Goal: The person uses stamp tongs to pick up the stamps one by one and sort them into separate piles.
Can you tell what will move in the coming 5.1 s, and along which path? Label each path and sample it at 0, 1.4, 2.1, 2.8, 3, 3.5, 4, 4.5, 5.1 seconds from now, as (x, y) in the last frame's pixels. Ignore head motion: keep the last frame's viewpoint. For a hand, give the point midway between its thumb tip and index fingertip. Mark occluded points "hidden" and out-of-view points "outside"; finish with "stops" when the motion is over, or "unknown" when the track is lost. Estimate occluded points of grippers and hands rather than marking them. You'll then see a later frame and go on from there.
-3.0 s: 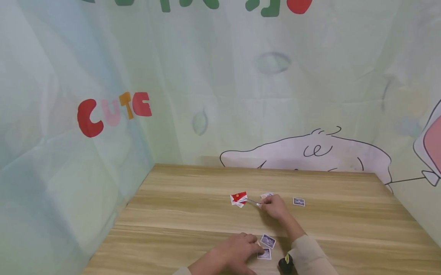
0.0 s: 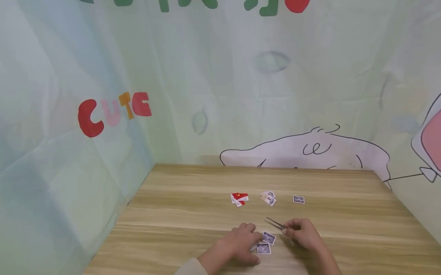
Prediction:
metal stamp tongs: (277, 224) (287, 238) (288, 243) (285, 243) (285, 242) (285, 242) (286, 239) (291, 238) (296, 232)
dark blue stamp: (269, 238) (269, 238) (269, 238) (268, 237) (268, 237) (269, 236) (269, 233) (274, 231) (279, 226)
left hand: (253, 248) (252, 248) (253, 248) (252, 248) (252, 247) (253, 247) (249, 247) (246, 250) (248, 260)
right hand: (274, 229) (285, 242) (288, 246) (283, 245) (282, 244) (282, 243) (283, 242) (288, 240) (293, 234)

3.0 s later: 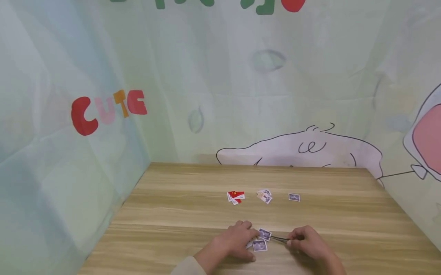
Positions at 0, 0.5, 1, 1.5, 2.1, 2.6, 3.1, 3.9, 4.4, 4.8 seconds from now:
metal stamp tongs: (281, 239) (281, 239) (282, 237) (287, 236) (292, 230) (293, 227) (296, 223) (302, 216) (307, 213) (310, 211)
dark blue stamp: (265, 235) (265, 234) (265, 231) (270, 229) (275, 224) (278, 220) (280, 217) (287, 208) (292, 204) (296, 202)
left hand: (249, 245) (249, 245) (245, 245) (243, 248) (244, 257) (243, 257) (241, 254) (238, 249) (240, 252) (241, 253)
right hand: (278, 241) (278, 240) (279, 239) (284, 237) (289, 232) (291, 228) (294, 226) (300, 218) (304, 216) (309, 213)

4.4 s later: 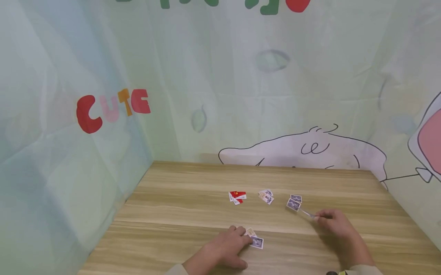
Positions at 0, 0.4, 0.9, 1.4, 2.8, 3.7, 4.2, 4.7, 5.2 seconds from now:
metal stamp tongs: (309, 214) (312, 212) (315, 212) (315, 209) (315, 211) (306, 218) (299, 224) (295, 234) (286, 241)
right hand: (306, 217) (310, 215) (314, 214) (313, 212) (313, 215) (305, 221) (298, 228) (293, 236) (286, 241)

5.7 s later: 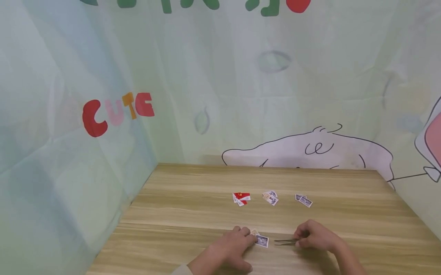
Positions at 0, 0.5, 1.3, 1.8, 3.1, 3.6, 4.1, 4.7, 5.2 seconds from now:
metal stamp tongs: (287, 242) (282, 242) (279, 240) (277, 239) (291, 235) (296, 232) (301, 227) (309, 224) (314, 217)
dark blue stamp: (262, 241) (262, 241) (262, 241) (261, 239) (275, 232) (280, 228) (284, 222) (293, 217) (298, 210)
right hand: (286, 241) (281, 242) (277, 239) (276, 238) (289, 236) (294, 233) (299, 229) (305, 225) (311, 221)

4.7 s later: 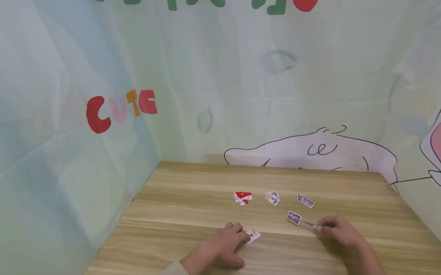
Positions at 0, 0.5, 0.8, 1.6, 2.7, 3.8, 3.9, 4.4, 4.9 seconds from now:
metal stamp tongs: (310, 225) (316, 218) (317, 214) (317, 211) (320, 214) (307, 218) (305, 219) (297, 220) (289, 223)
dark blue stamp: (294, 218) (300, 211) (302, 205) stops
right hand: (306, 226) (313, 222) (315, 216) (314, 212) (317, 218) (305, 221) (303, 221) (295, 223) (287, 224)

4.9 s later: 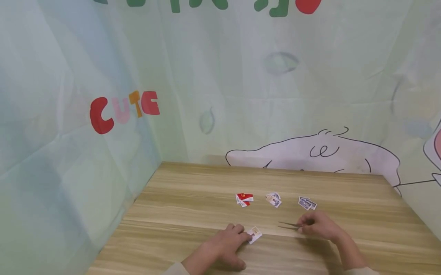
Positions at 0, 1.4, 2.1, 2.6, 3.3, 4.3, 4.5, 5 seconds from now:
metal stamp tongs: (291, 225) (273, 233) (272, 232) (271, 232) (274, 232) (287, 224) (291, 221) (295, 216)
beige illustrated stamp: (254, 235) (254, 235) (254, 233) (254, 232) (258, 230) (270, 219) (273, 215) (278, 209)
left hand: (241, 250) (241, 255) (241, 254) (241, 255) (243, 247) (247, 237) (246, 235) (247, 231)
right hand: (288, 226) (272, 233) (269, 231) (269, 233) (273, 233) (284, 225) (287, 223) (291, 218)

